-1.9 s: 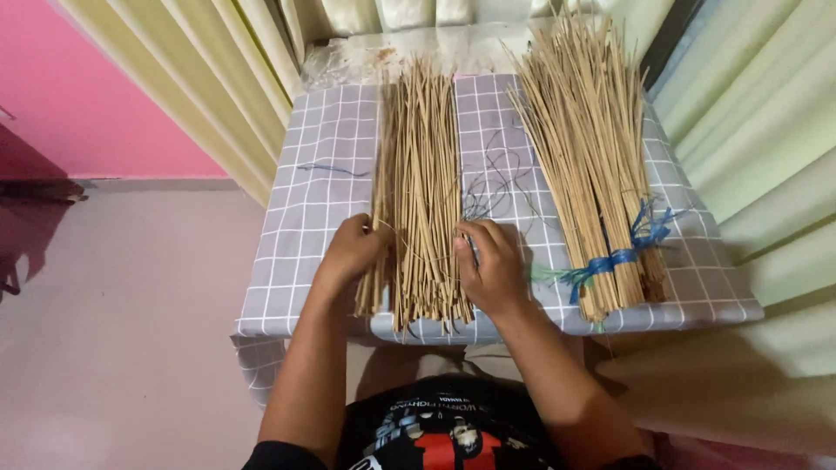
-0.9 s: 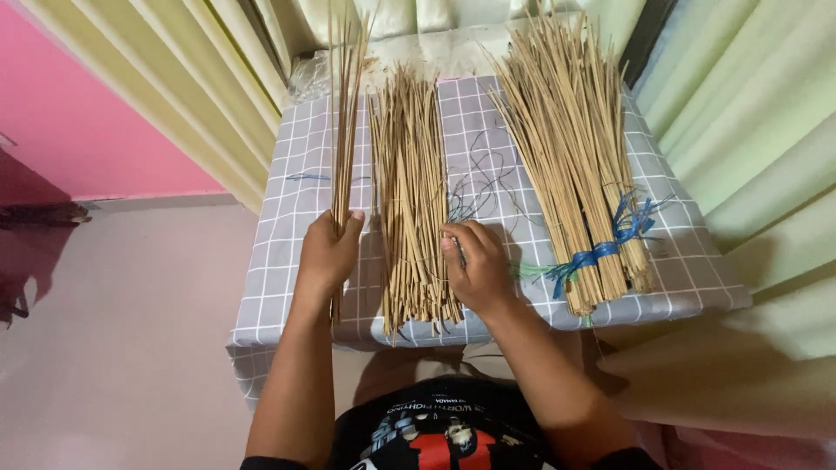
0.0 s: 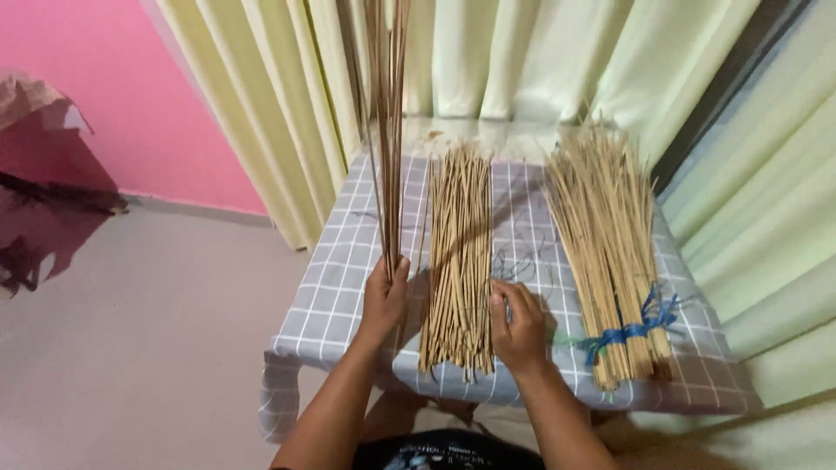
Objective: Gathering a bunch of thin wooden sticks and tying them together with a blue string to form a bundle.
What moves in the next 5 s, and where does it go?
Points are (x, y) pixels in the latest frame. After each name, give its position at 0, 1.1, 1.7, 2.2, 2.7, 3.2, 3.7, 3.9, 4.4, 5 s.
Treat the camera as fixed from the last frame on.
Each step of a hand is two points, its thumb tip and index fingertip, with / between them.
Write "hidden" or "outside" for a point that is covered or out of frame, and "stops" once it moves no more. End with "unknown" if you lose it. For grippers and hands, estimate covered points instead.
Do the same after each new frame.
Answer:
handful of thin wooden sticks: (389, 163) (443, 214) (400, 202) (405, 209) (449, 218) (464, 223) (460, 224) (416, 225) (410, 207) (418, 213)
thin wooden stick, growing into a small bunch: hidden hidden hidden hidden (531, 259) (531, 259) (531, 259) (531, 259) (531, 259) (462, 226)
left hand: (405, 256)/(408, 273) (398, 292)/(396, 281) (402, 285)/(399, 287) (402, 287)/(399, 293) (438, 294)/(420, 300) (439, 298)/(420, 305) (432, 287)/(425, 299) (410, 276)/(408, 285) (402, 270)/(402, 281) (405, 278)/(406, 287)
right hand: (497, 293)/(491, 282) (497, 293)/(491, 283) (458, 318)/(458, 302) (525, 283)/(522, 285) (537, 276)/(538, 268) (552, 304)/(544, 289) (535, 299)/(532, 286) (536, 297)/(531, 284) (539, 308)/(528, 289) (497, 270)/(490, 251)

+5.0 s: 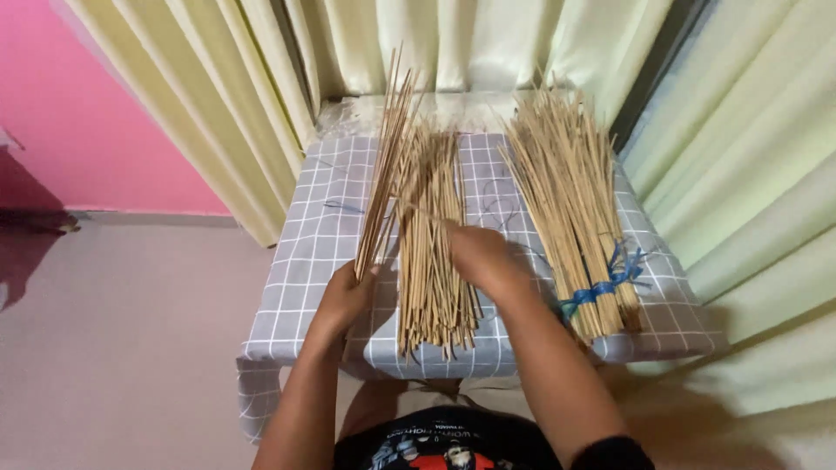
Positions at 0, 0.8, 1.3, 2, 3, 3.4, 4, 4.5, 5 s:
handful of thin wooden sticks: (380, 196) (380, 185) (398, 191) (341, 156) (368, 176) (371, 190) stops
thin wooden stick, growing into a small bunch: (411, 206) (526, 208) (542, 145) (563, 164) (516, 159) (510, 192) (541, 220) (507, 214) (533, 202)
right hand: (465, 246)/(457, 227) (511, 272)/(497, 270) (509, 275)/(493, 272) (510, 277)/(501, 265) (509, 280)/(504, 267) (532, 283)/(526, 258) (539, 294)/(555, 257) (495, 304)/(491, 277) (534, 267)/(526, 259)

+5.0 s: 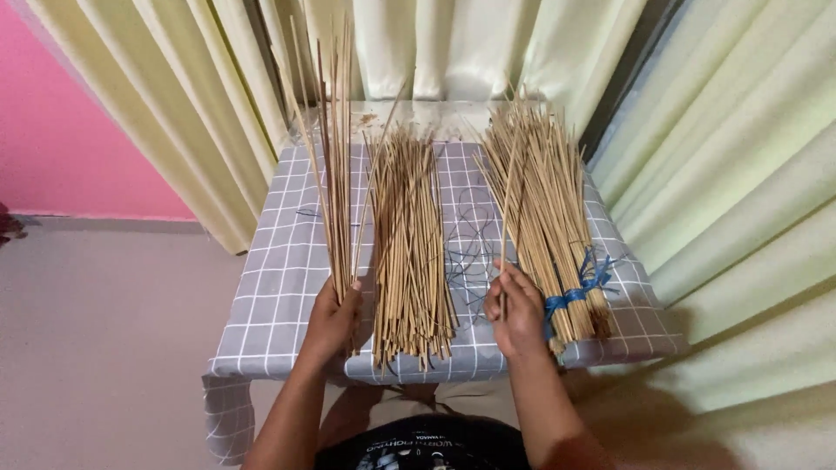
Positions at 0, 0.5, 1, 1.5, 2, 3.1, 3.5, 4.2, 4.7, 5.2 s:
handful of thin wooden sticks: (337, 193) (340, 197) (365, 176) (379, 193) (370, 197) (379, 201) (364, 202) (357, 207) (360, 211) (393, 207)
thin wooden stick, growing into a small bunch: (506, 209) (494, 222) (482, 235) (481, 244) (494, 207) (461, 183) (452, 187) (422, 222) (446, 193) (452, 189)
left hand: (353, 282)/(357, 293) (357, 278)/(361, 286) (377, 279)/(386, 290) (382, 286)/(388, 292) (379, 291)/(391, 295) (401, 289)/(406, 289) (390, 284)/(395, 280) (380, 284)/(384, 284) (385, 287)/(389, 293) (410, 297)/(416, 280)
right hand: (506, 272)/(497, 264) (537, 293)/(529, 297) (471, 277)/(463, 271) (480, 268)/(476, 266) (484, 279)/(479, 276) (444, 281)/(434, 264) (425, 275)/(420, 266) (417, 283)/(418, 261) (422, 298)/(424, 278) (416, 275)/(414, 266)

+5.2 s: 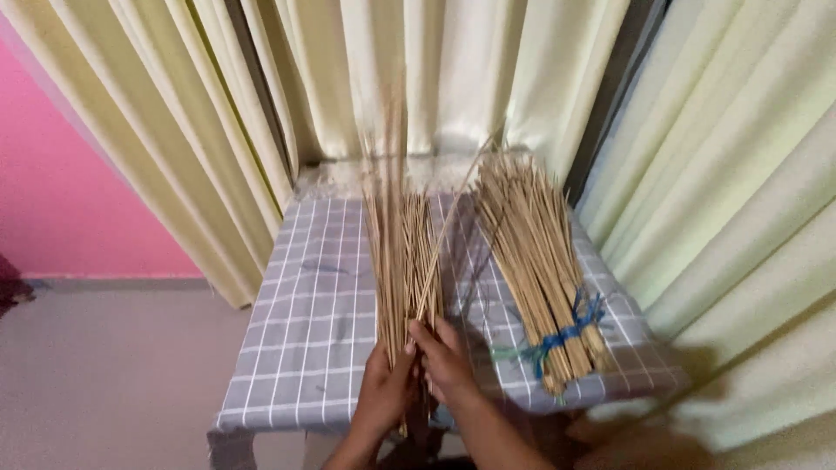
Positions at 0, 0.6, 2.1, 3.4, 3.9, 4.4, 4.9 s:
thin wooden stick, growing into a small bunch: (445, 239) (478, 265) (468, 252) (447, 254) (479, 264) (481, 261) (495, 259)
left hand: (409, 344)/(415, 327) (413, 350)/(413, 359) (405, 348)/(409, 346) (414, 349)/(418, 359) (397, 350)/(403, 352) stops
right hand: (415, 322)/(413, 314) (432, 327)/(423, 325) (458, 319)/(443, 322) (429, 333)/(422, 343) (459, 326)/(434, 316) (456, 330)/(431, 328) (456, 325)/(440, 338)

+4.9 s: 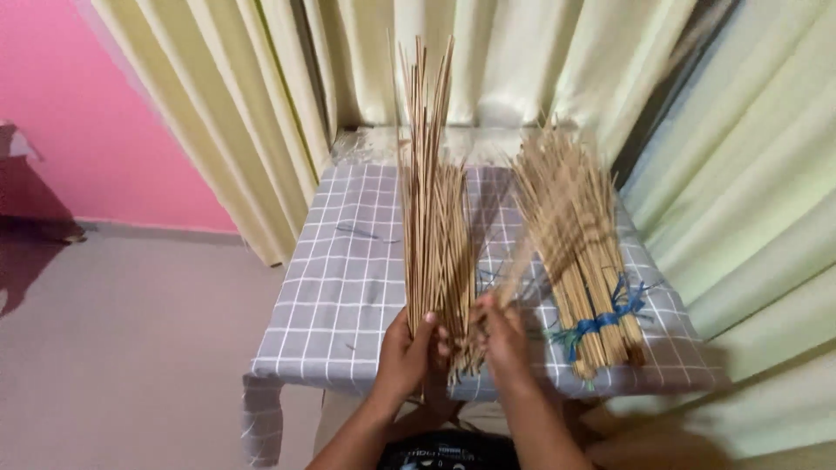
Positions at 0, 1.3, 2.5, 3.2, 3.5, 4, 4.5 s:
handful of thin wooden sticks: (421, 222) (438, 239) (419, 242) (435, 243) (436, 244) (453, 253) (443, 252)
thin wooden stick, growing into a small bunch: (536, 235) (518, 241) (562, 230) (547, 252) (531, 248) (520, 249) (510, 246)
left hand: (431, 316)/(438, 318) (440, 322)/(450, 327) (428, 317)/(431, 327) (448, 326)/(442, 342) (449, 324)/(445, 342) (465, 337)/(453, 351) (452, 325)/(447, 351)
right hand: (488, 298)/(470, 310) (475, 298)/(462, 313) (522, 289)/(511, 317) (490, 302)/(473, 320) (470, 310)/(461, 315) (451, 317)/(450, 317) (456, 315)/(452, 318)

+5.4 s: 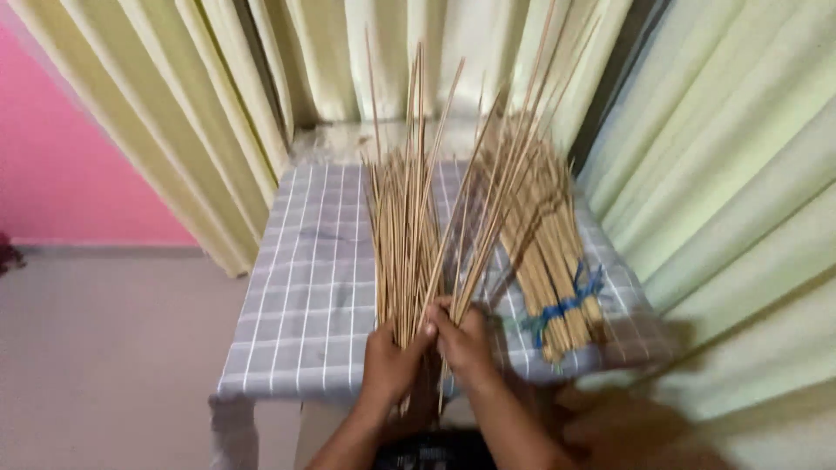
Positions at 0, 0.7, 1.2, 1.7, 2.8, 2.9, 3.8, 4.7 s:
handful of thin wooden sticks: (411, 235) (414, 244) (412, 252) (388, 244) (402, 247) (401, 244) (402, 247) (396, 249)
thin wooden stick, growing into a small bunch: (496, 222) (478, 227) (478, 241) (482, 231) (450, 233) (447, 230) (471, 232) (505, 231)
left hand: (431, 324)/(432, 320) (438, 330)/(431, 336) (446, 329)/(436, 331) (398, 318)/(416, 334) (415, 325)/(420, 325) (414, 324)/(421, 326) (423, 324)/(422, 339) (415, 323)/(413, 344)
right hand: (431, 306)/(431, 304) (436, 311)/(432, 313) (433, 316)/(430, 320) (452, 311)/(442, 313) (420, 316)/(418, 320) (422, 315)/(417, 321) (424, 313)/(421, 315) (453, 301)/(442, 305)

